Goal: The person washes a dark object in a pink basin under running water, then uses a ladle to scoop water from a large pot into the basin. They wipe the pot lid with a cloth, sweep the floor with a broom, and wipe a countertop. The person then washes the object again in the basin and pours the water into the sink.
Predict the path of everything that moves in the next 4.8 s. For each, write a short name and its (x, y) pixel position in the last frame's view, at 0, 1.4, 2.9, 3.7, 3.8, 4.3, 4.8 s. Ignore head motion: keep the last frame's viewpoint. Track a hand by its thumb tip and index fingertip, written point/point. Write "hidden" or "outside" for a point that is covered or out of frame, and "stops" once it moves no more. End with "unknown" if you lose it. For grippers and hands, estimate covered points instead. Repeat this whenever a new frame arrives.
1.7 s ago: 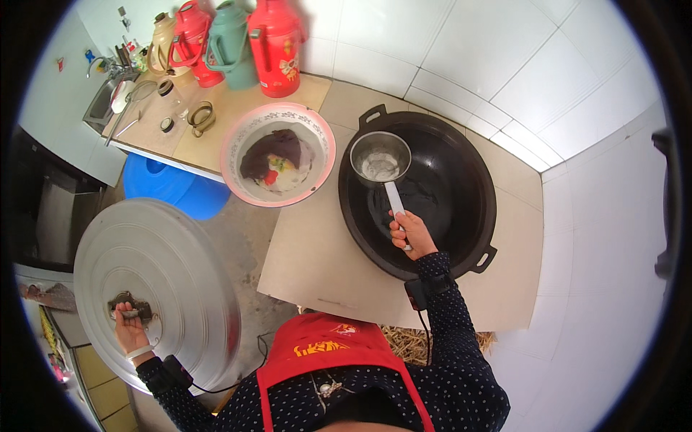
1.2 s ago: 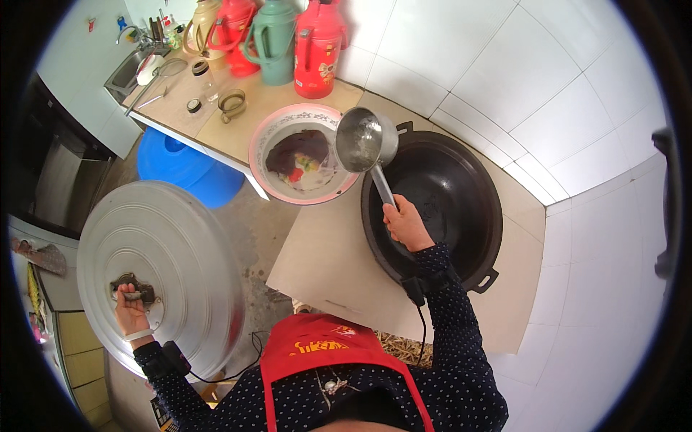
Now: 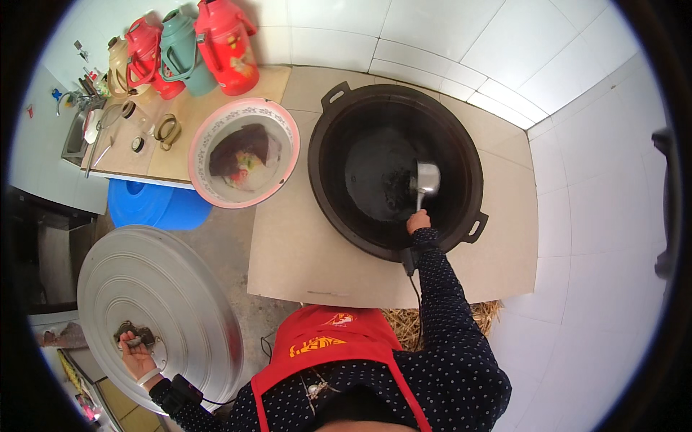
steel water ladle: (426, 180) (276, 124) (346, 141) (274, 129) (276, 127) (435, 182) (361, 165)
right hand: (413, 214)/(417, 215) (327, 189)/(331, 173) (365, 190)/(363, 193) (329, 192)/(331, 174) (334, 194)/(337, 175) (421, 216)/(426, 217) (363, 197)/(363, 200)

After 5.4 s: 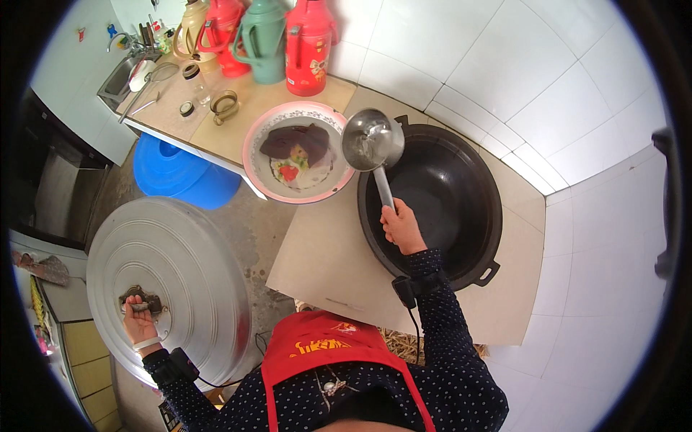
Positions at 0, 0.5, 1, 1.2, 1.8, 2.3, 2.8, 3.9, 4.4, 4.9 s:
steel water ladle: (373, 144) (361, 137) (456, 226) (426, 209) (395, 156) (345, 139) (450, 222) (386, 143) (359, 142) (452, 224)
left hand: (125, 302)/(127, 297) (122, 294)/(126, 289) (118, 290)/(122, 284) (117, 292)/(122, 285) (122, 297)/(126, 292) (123, 297)/(127, 292) (119, 292)/(124, 287) (124, 300)/(128, 295) (122, 296)/(126, 291) (120, 294)/(124, 287)
right hand: (385, 207)/(384, 206) (386, 217)/(395, 201) (439, 254)/(442, 256) (411, 240)/(413, 244) (403, 213)/(400, 213) (375, 212)/(382, 195) (433, 249)/(437, 252) (391, 207)/(391, 207) (383, 219)/(391, 205) (434, 252)/(436, 254)

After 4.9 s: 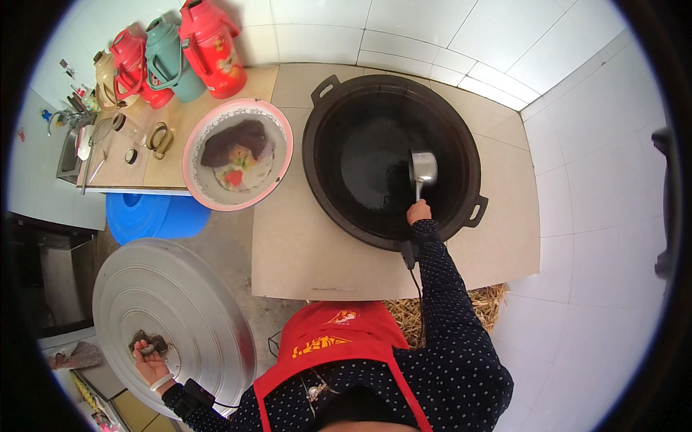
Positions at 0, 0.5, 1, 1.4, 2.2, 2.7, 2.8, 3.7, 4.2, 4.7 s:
steel water ladle: (423, 170) (345, 143) (299, 119) (282, 121) (359, 161) (317, 114) (311, 114) (424, 172) (347, 144) (294, 119)
right hand: (413, 204)/(416, 206) (361, 186)/(360, 187) (330, 181)/(331, 176) (337, 190)/(340, 171) (367, 196)/(368, 200) (347, 176)/(345, 180) (340, 179)/(339, 180) (414, 204)/(418, 205) (364, 184)/(363, 188) (326, 186)/(326, 175)

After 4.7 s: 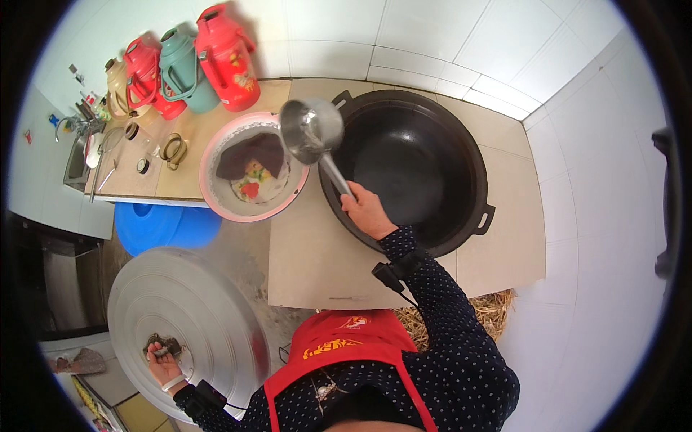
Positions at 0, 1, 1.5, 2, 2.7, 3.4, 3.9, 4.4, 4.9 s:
steel water ladle: (313, 133) (391, 179) (316, 129) (429, 137) (554, 243) (520, 167) (178, 223) (143, 232) (138, 228)
large aluminum pot lid: (185, 336) (165, 320) (160, 292) (280, 183) (416, 166) (408, 171) (407, 161) stops
left hand: (147, 350)/(149, 344) (125, 348)/(126, 338) (111, 339)/(113, 323) (204, 187)/(220, 175) (427, 131)/(431, 131) (427, 160)/(426, 157) (218, 319)/(225, 316) (196, 385)/(200, 381) (172, 398)/(175, 395)
right hand: (344, 197)/(343, 187) (389, 212)/(392, 214) (340, 203)/(340, 190) (423, 212)/(426, 200) (531, 288)/(528, 288) (512, 241)/(511, 231) (244, 268)/(238, 251) (173, 237)/(166, 227) (143, 236)/(138, 229)

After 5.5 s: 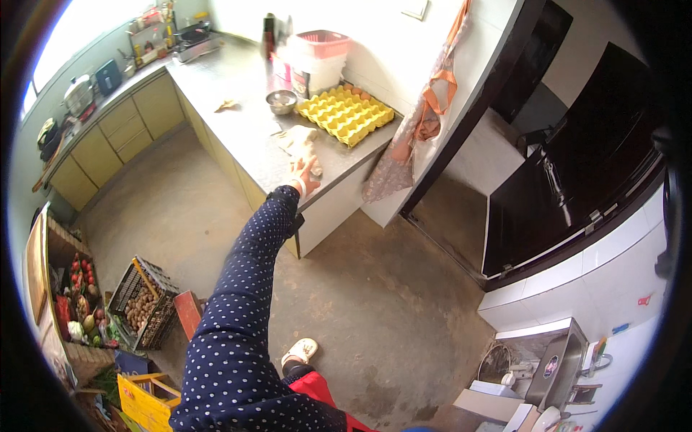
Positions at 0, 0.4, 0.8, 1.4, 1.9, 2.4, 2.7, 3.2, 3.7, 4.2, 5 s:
beige cloth: (299, 147) (300, 176) outside hidden hidden hidden hidden hidden hidden hidden hidden
left hand: (317, 186)/(315, 157) (327, 194)/(317, 193) outside unknown

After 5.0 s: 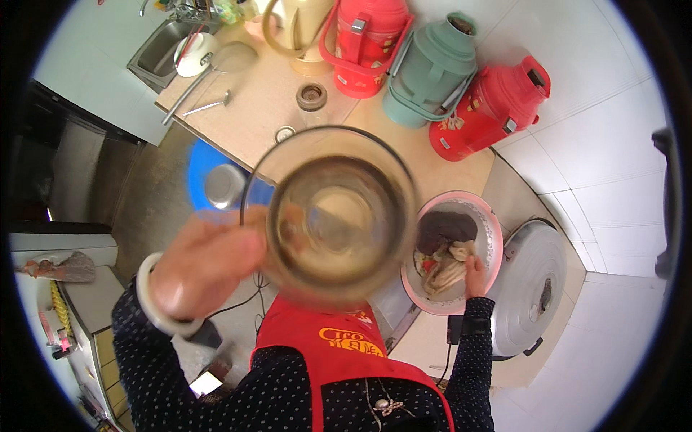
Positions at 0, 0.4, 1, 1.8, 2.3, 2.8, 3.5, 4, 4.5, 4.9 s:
beige cloth: (447, 270) (446, 268) (439, 256) (465, 263) (443, 260) (436, 261) (440, 261) (428, 254) (457, 256) (457, 257)
amber glass mug: (331, 216) (231, 100) (241, 111) (252, 114) stops
left hand: (258, 238)/(301, 224) (220, 118)/(224, 123) (236, 124)/(237, 126) (465, 235)/(459, 255) (468, 234)/(463, 240) (463, 254)/(458, 251) (451, 248)/(438, 232) (419, 251)/(435, 246) (491, 243)/(486, 251) (465, 270)/(474, 258)
right hand: (468, 257)/(469, 254) (467, 255)/(463, 254) (429, 260)/(437, 253) (496, 269)/(489, 254) (463, 255)/(453, 244) (428, 248)/(450, 242) (457, 273)/(466, 273) (429, 265)/(435, 262) (469, 258)/(454, 248) (472, 253)/(459, 235)

